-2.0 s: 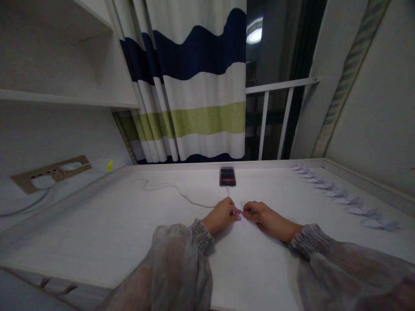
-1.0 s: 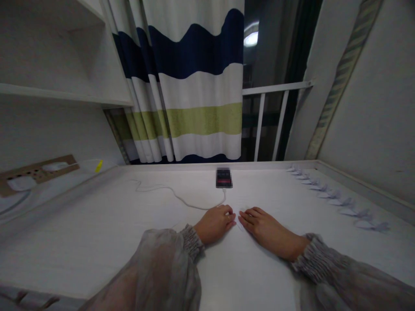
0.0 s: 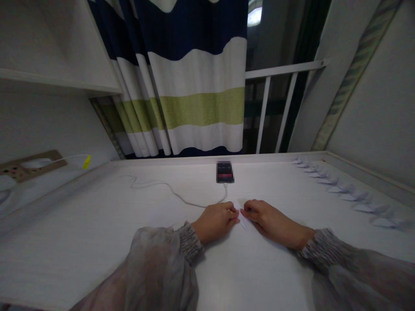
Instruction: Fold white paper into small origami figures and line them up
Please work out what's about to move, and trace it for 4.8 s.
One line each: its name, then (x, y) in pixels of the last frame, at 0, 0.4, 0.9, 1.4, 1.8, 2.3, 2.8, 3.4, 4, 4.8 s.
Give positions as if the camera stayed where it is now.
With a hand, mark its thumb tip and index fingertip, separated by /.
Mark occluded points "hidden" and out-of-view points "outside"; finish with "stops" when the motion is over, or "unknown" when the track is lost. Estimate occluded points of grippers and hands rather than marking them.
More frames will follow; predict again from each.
white origami paper: (241, 216) (241, 217) (241, 216) (241, 220) (241, 218) (238, 208) (240, 205) (240, 210) (242, 213) (239, 209)
left hand: (239, 220)/(240, 219) (237, 222)/(238, 220) (240, 219)/(235, 219) (237, 221)/(237, 221) (242, 214)/(238, 218) (235, 197)/(230, 197) (244, 211)/(232, 193) (243, 216)/(234, 193) (245, 217)/(237, 197) (241, 206)/(239, 197)
right hand: (245, 217)/(240, 217) (255, 216)/(242, 216) (250, 218)/(238, 218) (253, 219)/(241, 217) (242, 219)/(242, 219) (243, 204)/(241, 207) (244, 205)/(241, 205) (244, 208)/(238, 198) (243, 212)/(242, 203) (242, 210)/(240, 206)

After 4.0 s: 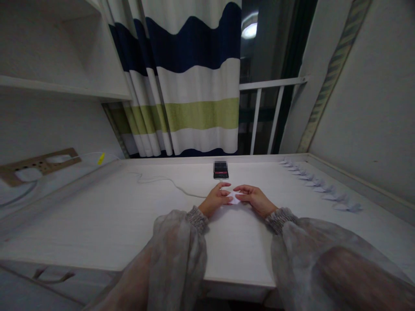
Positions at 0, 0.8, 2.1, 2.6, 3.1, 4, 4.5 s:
left hand: (236, 199)/(231, 186) (234, 192)/(232, 186) (232, 191)/(235, 192) (238, 200)/(235, 185) (236, 198)/(232, 182) (236, 207)/(238, 191) (233, 208)/(240, 199)
right hand: (235, 196)/(234, 191) (234, 195)/(232, 193) (235, 198)/(234, 202) (236, 194)/(240, 199) (236, 196)/(237, 200) (236, 198)/(234, 197) (237, 199)/(229, 194)

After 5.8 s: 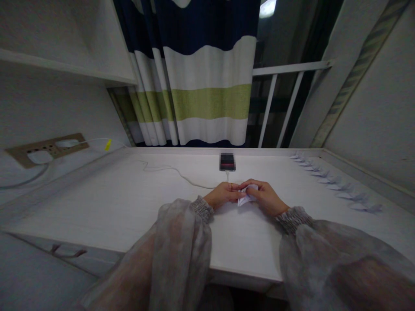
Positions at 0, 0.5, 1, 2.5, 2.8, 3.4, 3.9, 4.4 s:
white origami paper: (248, 195) (249, 191) (247, 192) (248, 196) (247, 196) (244, 183) (242, 178) (241, 179)
left hand: (249, 196)/(250, 194) (248, 192)/(251, 192) (247, 193)/(249, 191) (248, 196)/(245, 193) (248, 196)/(243, 193) (244, 185)/(240, 181) (241, 179)/(237, 177) (241, 178)/(235, 178)
right hand: (246, 190)/(240, 190) (246, 189)/(242, 186) (246, 187)/(245, 188) (244, 190)/(243, 188) (244, 192)/(242, 189) (246, 186)/(249, 174) (240, 184)/(243, 180) (238, 187)/(244, 182)

